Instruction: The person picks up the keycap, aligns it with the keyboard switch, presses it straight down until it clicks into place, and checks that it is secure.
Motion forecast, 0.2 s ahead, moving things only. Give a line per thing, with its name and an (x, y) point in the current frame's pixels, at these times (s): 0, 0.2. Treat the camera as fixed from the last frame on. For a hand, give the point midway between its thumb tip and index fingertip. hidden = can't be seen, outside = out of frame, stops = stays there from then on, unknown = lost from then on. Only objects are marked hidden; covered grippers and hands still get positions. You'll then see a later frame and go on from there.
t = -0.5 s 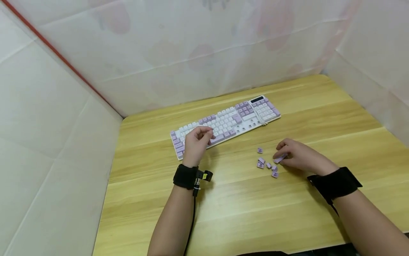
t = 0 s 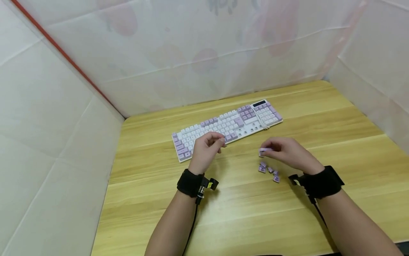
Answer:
long purple keycap: (265, 150) (253, 143)
left hand: (228, 139) (236, 144)
right hand: (266, 152) (252, 145)

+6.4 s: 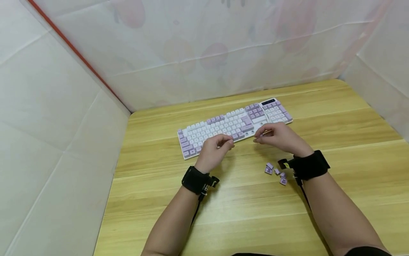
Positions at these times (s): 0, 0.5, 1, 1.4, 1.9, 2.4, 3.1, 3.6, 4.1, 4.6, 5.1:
small purple keycap: (258, 137) (260, 132) (258, 133) (246, 143) (240, 141) (240, 141) (239, 143) (239, 141) (244, 136) (249, 130) (261, 128)
left hand: (237, 142) (238, 143) (240, 143) (246, 145) (244, 143) (244, 144) (242, 145) (243, 143) (244, 142) (241, 139) (240, 140)
right hand: (261, 139) (262, 133) (258, 134) (248, 145) (242, 144) (242, 144) (242, 145) (243, 144) (240, 142) (253, 132) (265, 129)

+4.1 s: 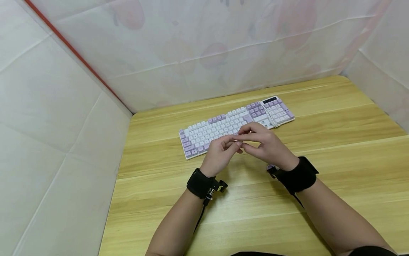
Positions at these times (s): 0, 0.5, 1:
small purple keycap: (246, 135) (251, 129) (263, 127)
right hand: (242, 142) (255, 130) (267, 127)

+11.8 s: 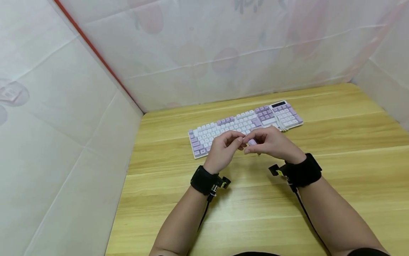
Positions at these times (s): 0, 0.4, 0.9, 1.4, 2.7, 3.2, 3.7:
medium purple keycap: (252, 142) (251, 143) (250, 145) (251, 145) (246, 143) (246, 144) (260, 131)
right hand: (249, 148) (248, 151) (248, 148) (248, 147) (250, 147) (248, 147) (259, 133)

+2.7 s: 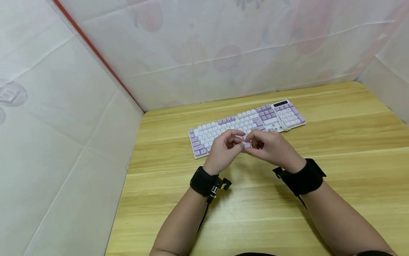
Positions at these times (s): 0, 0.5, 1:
medium purple keycap: (247, 144) (246, 145) (261, 132)
right hand: (250, 148) (249, 148) (260, 133)

